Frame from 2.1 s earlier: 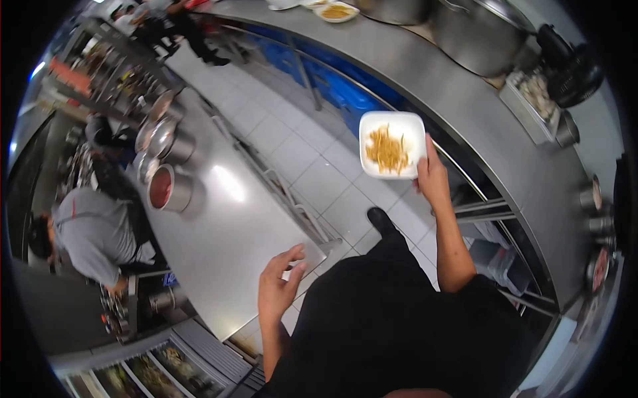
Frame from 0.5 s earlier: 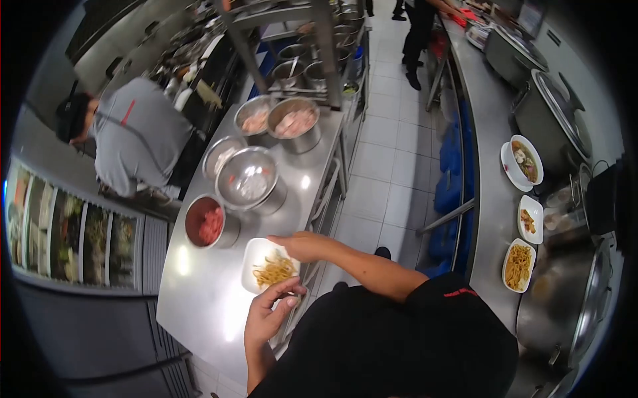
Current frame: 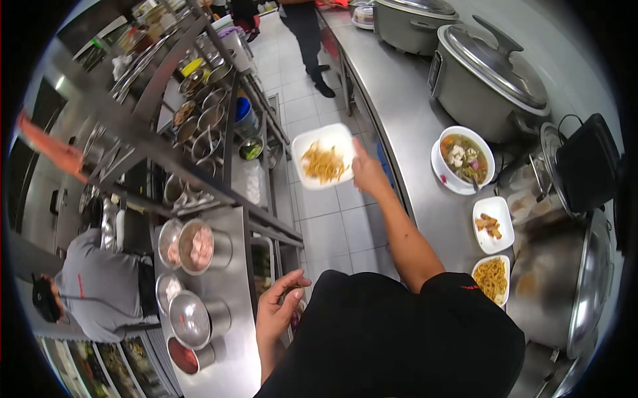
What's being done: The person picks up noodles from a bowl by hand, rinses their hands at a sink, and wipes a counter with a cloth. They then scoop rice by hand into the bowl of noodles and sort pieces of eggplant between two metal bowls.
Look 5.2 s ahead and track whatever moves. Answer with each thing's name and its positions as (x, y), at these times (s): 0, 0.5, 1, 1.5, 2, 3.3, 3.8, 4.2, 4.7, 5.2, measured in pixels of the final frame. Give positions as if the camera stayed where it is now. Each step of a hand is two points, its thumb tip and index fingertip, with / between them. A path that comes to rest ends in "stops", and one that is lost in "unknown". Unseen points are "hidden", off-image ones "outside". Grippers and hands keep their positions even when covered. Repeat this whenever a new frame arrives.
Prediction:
white square dish of noodles: (324, 156) (397, 80) (379, 51) (366, 31) hidden hidden hidden hidden hidden hidden
purple cloth: hidden (225, 32) (225, 32) (225, 32) (225, 32) (230, 33) (235, 18) (226, 18) (218, 12) (212, 19)
left hand: (299, 291)/(297, 271) (267, 136)/(270, 128) (300, 59)/(305, 58) (295, 23)/(299, 25) (283, 7)/(288, 7) (225, 30)/(223, 32) (229, 18)/(235, 20) (226, 19)/(228, 21) (217, 18)/(219, 21) (211, 17)/(208, 22)
right hand: (356, 160)/(355, 141) (413, 98)/(420, 89) (383, 54)/(393, 52) (344, 32)/(347, 36) (307, 32)/(310, 35) (267, 20)/(271, 22) (239, 15)/(235, 13) (229, 13)/(225, 13) (221, 12)/(218, 12) (241, 24)/(242, 26)

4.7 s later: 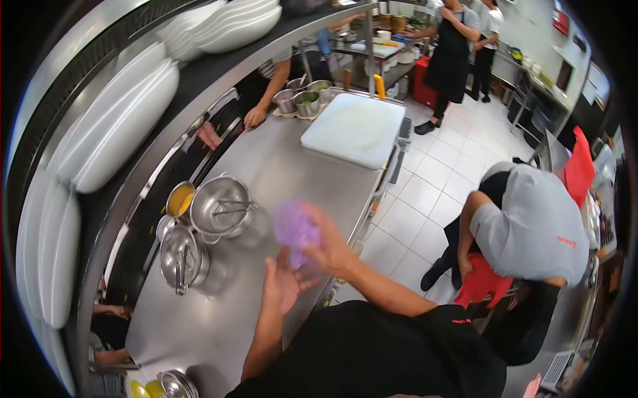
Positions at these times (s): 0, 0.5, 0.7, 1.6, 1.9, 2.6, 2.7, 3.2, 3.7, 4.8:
purple cloth: (296, 230) (256, 246) (291, 238) (307, 235) (304, 239) (302, 252) (301, 251) (331, 389) (291, 234) (270, 247)
left hand: (272, 258)/(290, 244) (256, 229)/(254, 218) (301, 231)/(286, 213) (313, 247)/(306, 228) (305, 244)/(284, 229) (362, 382)/(355, 387) (385, 386)/(381, 390) (369, 396)/(369, 395) outside (380, 385)/(380, 385)
right hand: (300, 248)/(299, 217) (354, 279)/(361, 267) (378, 309)/(385, 304) (384, 309)/(388, 307) (391, 297)/(390, 298) (314, 246)/(304, 231) (293, 250)/(283, 226) (322, 389)/(309, 396) (290, 248)/(283, 225) (274, 256)/(265, 237)

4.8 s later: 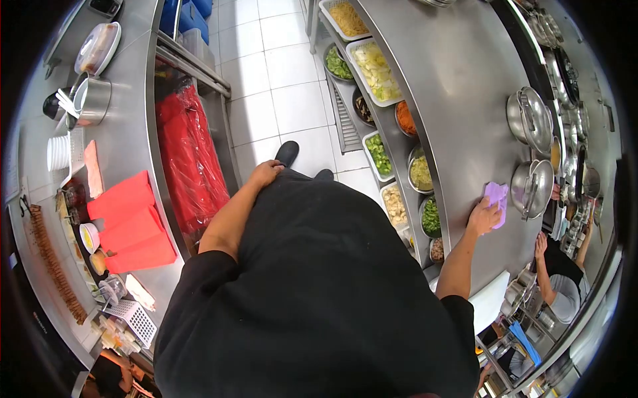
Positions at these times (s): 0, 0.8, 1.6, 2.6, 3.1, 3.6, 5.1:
purple cloth: (495, 203) (442, 69) hidden (441, 37) (482, 156) (500, 143) (500, 143)
metal colander of eggplant pieces: (364, 107) (364, 107) (369, 110) (285, 86) (404, 41) (435, 57) (435, 57)
left hand: (283, 167)/(278, 163) (302, 154)/(294, 153) (359, 97)/(346, 92) (252, 86)/(254, 90) (363, 10)/(363, 16) outside (462, 67)/(474, 63)
right hand: (486, 196)/(499, 202) (422, 73)/(436, 61) (456, 83)/(470, 74) (422, 46)/(430, 36) (480, 154)/(490, 148) (470, 49)/(476, 44) (523, 128)/(517, 124)

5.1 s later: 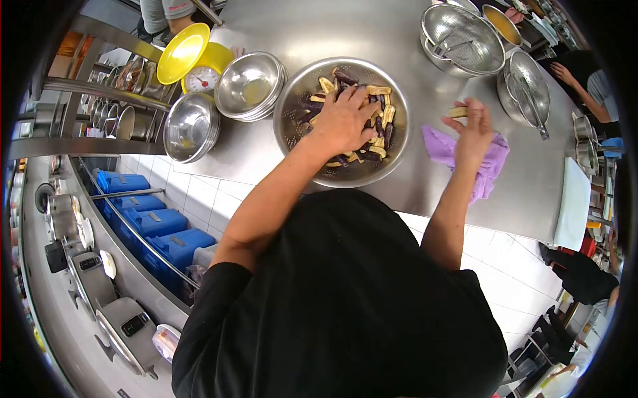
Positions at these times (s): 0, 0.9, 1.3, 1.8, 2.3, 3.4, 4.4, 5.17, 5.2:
eggplant piece: (458, 111) hidden hidden hidden hidden hidden (412, 103) stops
left hand: (372, 128)/(372, 103) (368, 138)/(358, 109) (312, 165)/(324, 126) (337, 137)/(343, 118) (359, 123)/(364, 113) (327, 88)/(330, 77) (340, 135)/(353, 108) (332, 154)/(340, 110) (340, 151)/(347, 113)
right hand: (478, 104)/(467, 100) (397, 106)/(406, 91) (398, 109)/(406, 93) (397, 110)/(406, 93) (397, 110)/(406, 93) (446, 109)/(441, 111) (402, 102)/(405, 94) stops

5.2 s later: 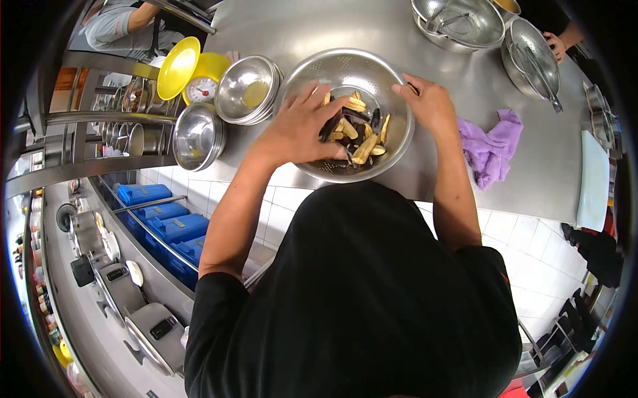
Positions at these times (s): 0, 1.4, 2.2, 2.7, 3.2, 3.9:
eggplant piece: (412, 90) (428, 79) hidden hidden hidden hidden
left hand: (341, 144)/(343, 105) (314, 147)/(328, 95) (314, 94)/(310, 68) (320, 86)/(319, 70) (336, 120)/(342, 106) (368, 105)/(377, 93)
right hand: (398, 86)/(406, 77) (421, 79)/(419, 74) (436, 97)/(439, 99) (476, 181)/(474, 179) (488, 258)/(486, 256) (553, 226)/(549, 223)

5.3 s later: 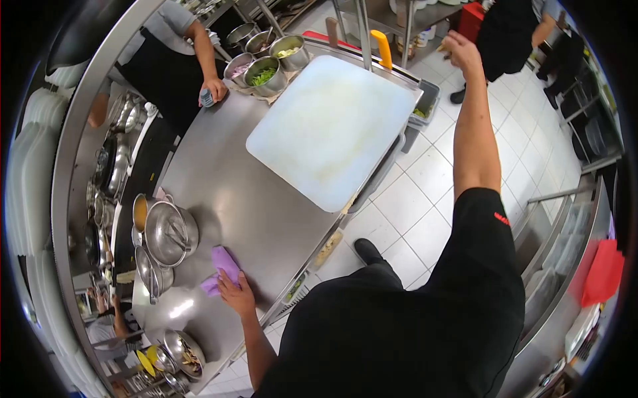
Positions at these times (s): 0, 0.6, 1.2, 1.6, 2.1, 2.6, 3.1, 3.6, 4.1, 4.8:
purple cloth: (221, 272) (229, 277) (218, 262) (218, 262) (222, 265) (221, 240) (289, 236) (378, 140) (429, 69) (461, 77)
small steel bowl: (175, 383) (175, 383) (175, 383) (177, 377) (173, 392) (159, 360) (232, 284) (386, 167) (452, 66) (427, 13)
left hand: (241, 274)/(220, 271) (230, 300)/(222, 291) (185, 397)/(187, 397) (184, 385)/(188, 389) outside (158, 375)/(156, 368) (200, 302)/(201, 279) (358, 161)/(362, 142) (449, 37)/(446, 32) outside
right hand: (450, 35)/(451, 32) (266, 210)/(257, 197) (192, 339)/(173, 334) (199, 371)/(181, 364) (188, 309)/(177, 289) (216, 282)/(207, 268) (256, 298)/(242, 276) (411, 166)/(405, 147) (465, 62)/(456, 46) (467, 58)/(456, 49)

